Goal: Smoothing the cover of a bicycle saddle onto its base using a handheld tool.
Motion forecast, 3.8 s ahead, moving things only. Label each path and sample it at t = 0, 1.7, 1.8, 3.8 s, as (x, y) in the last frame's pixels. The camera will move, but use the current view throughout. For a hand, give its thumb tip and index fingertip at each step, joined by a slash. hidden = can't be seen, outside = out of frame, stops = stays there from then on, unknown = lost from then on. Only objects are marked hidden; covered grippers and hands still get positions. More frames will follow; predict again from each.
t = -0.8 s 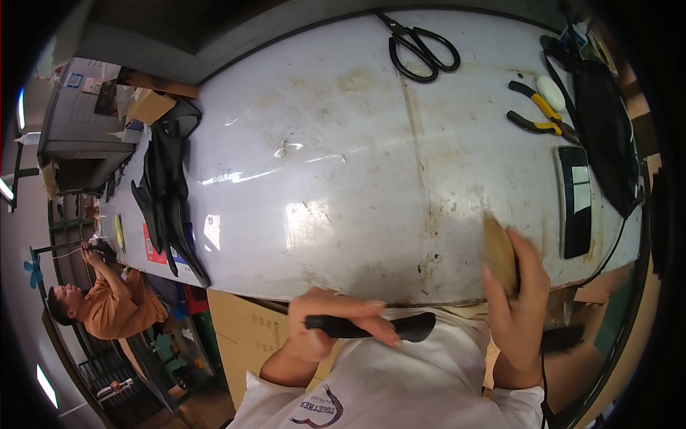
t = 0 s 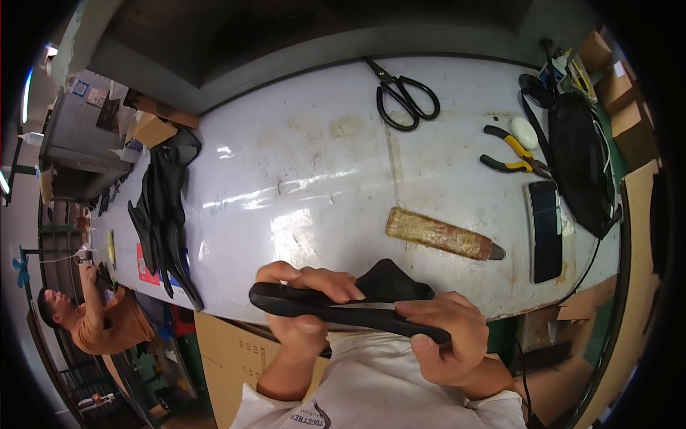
black bicycle saddle: (354, 306) (397, 327) (396, 329) (372, 291)
left hand: (310, 326)/(289, 268) (364, 312)/(363, 280) (381, 321)/(377, 288) (326, 307)/(284, 262)
right hand: (405, 335)/(418, 318) (447, 301)/(425, 287) (439, 304)/(420, 291) (434, 354)/(438, 326)

